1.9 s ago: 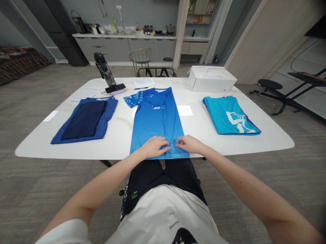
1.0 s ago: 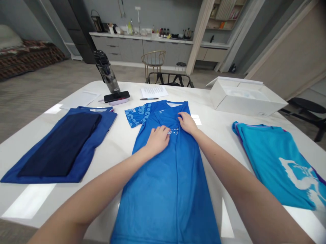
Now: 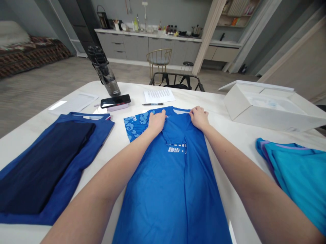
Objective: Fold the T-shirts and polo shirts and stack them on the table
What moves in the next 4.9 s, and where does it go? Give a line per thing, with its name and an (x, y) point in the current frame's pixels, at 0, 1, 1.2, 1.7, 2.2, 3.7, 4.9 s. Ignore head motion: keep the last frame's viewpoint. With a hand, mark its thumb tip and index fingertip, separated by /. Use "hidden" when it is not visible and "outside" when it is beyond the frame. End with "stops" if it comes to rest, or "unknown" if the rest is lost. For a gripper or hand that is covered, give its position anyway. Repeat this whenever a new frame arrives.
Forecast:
bright blue T-shirt with patterned sleeves: (172, 169) (170, 170) (172, 174) (178, 171) (178, 169) (189, 201) outside
left hand: (166, 116)/(164, 115) (149, 104)/(147, 112) (175, 102)/(176, 107) (173, 113)/(176, 110) (171, 106)/(170, 107) (156, 219)/(154, 208) outside
right hand: (190, 113)/(190, 114) (160, 107)/(158, 106) (174, 106)/(172, 106) (188, 123)/(194, 127) (195, 121)/(194, 122) (170, 198)/(164, 192) outside

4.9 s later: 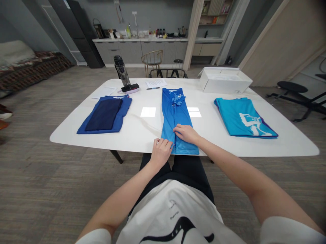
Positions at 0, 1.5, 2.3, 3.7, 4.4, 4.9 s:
bright blue T-shirt with patterned sleeves: (176, 119) (176, 119) (176, 120) (176, 108) (175, 104) (175, 98)
left hand: (171, 146)/(172, 144) (167, 149)/(166, 151) (161, 149)/(169, 150) unknown
right hand: (175, 133)/(173, 132) (174, 151)/(172, 144) (185, 147)/(179, 147) (184, 113)/(188, 117) (182, 105)/(184, 106) (182, 88)/(183, 91)

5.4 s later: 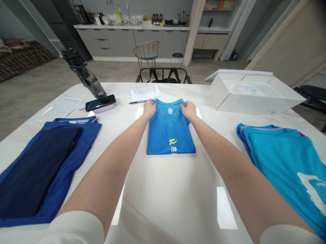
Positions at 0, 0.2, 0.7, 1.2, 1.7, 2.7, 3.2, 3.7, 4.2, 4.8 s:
bright blue T-shirt with patterned sleeves: (170, 127) (170, 128) (170, 129) (170, 129) (170, 129) (170, 129) (170, 133) (170, 135) (170, 133) (173, 175)
left hand: (156, 103)/(156, 102) (154, 103)/(154, 98) (168, 112)/(166, 107) (167, 119)/(168, 113) (168, 125)/(168, 120) (175, 155)/(173, 138) (152, 160)/(158, 152) (146, 163)/(156, 155) (145, 163)/(154, 159) (134, 221)/(147, 216)
right hand: (181, 104)/(181, 106) (181, 103)/(181, 104) (170, 109)/(171, 105) (170, 116)/(168, 111) (175, 123)/(177, 116) (173, 149)/(175, 135) (193, 160)/(189, 152) (194, 159)/(190, 155) (194, 158)/(192, 157) (205, 221)/(202, 221)

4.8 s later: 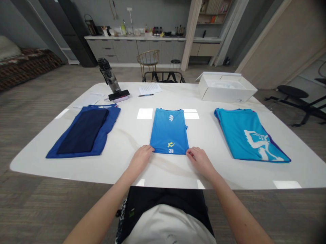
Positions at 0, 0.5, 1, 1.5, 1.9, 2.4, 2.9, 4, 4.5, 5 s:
bright blue T-shirt with patterned sleeves: (170, 131) (170, 135) (170, 136) (170, 136) (170, 136) (172, 135) (204, 136) (298, 165) (258, 137) (257, 135)
left hand: (147, 154)/(155, 152) (154, 149)/(156, 147) (159, 117)/(154, 115) (159, 117)/(158, 116) (162, 117)/(160, 115) (168, 112)/(166, 110) (198, 103)/(198, 101) (253, 124)/(251, 123) (228, 113)/(226, 112) (238, 118)/(240, 111)
right hand: (188, 153)/(187, 155) (186, 150)/(187, 147) (177, 118)/(182, 118) (179, 119)/(180, 116) (179, 114)/(180, 115) (187, 113)/(187, 114) (226, 114)/(222, 112) (305, 132)/(296, 129) (253, 111)/(251, 111) (247, 113)/(247, 108)

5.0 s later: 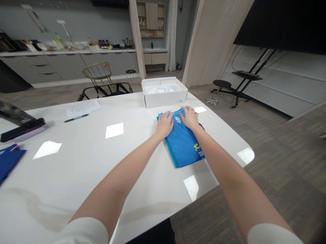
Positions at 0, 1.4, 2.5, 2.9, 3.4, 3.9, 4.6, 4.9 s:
dark navy T-shirt with grey patterned shoulders: hidden hidden outside outside (64, 153) (89, 155) (109, 154) (106, 158)
left hand: (173, 121)/(174, 114) (158, 158)/(161, 153) outside outside (109, 148)/(113, 148) (106, 175)/(106, 177) (112, 156)/(117, 149) (91, 148)/(94, 149)
right hand: (180, 114)/(180, 108) (167, 156)/(166, 150) outside outside (109, 148)/(110, 148) (116, 153)/(118, 148) (113, 158)/(117, 162) (123, 147)/(124, 148)

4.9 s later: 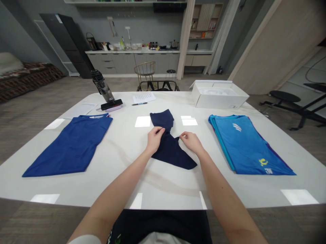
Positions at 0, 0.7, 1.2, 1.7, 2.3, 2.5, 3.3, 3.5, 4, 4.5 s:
dark navy T-shirt with grey patterned shoulders: (168, 141) (161, 146) (164, 145) (159, 142) (158, 140) (155, 140) (154, 140) (155, 139) (157, 140) (159, 140)
left hand: (164, 129)/(164, 131) (166, 132)/(166, 133) (173, 127)/(174, 128) (147, 125)/(143, 120) (137, 122)/(139, 123) (129, 127)/(129, 125) unknown
right hand: (180, 136)/(180, 138) (170, 144)/(169, 148) (184, 134)/(184, 135) (180, 135)/(180, 132) (158, 123)/(160, 121) (155, 126)/(160, 120) (165, 124)/(166, 124) (165, 119)/(166, 120) (171, 115)/(172, 115) (175, 117)/(177, 114)

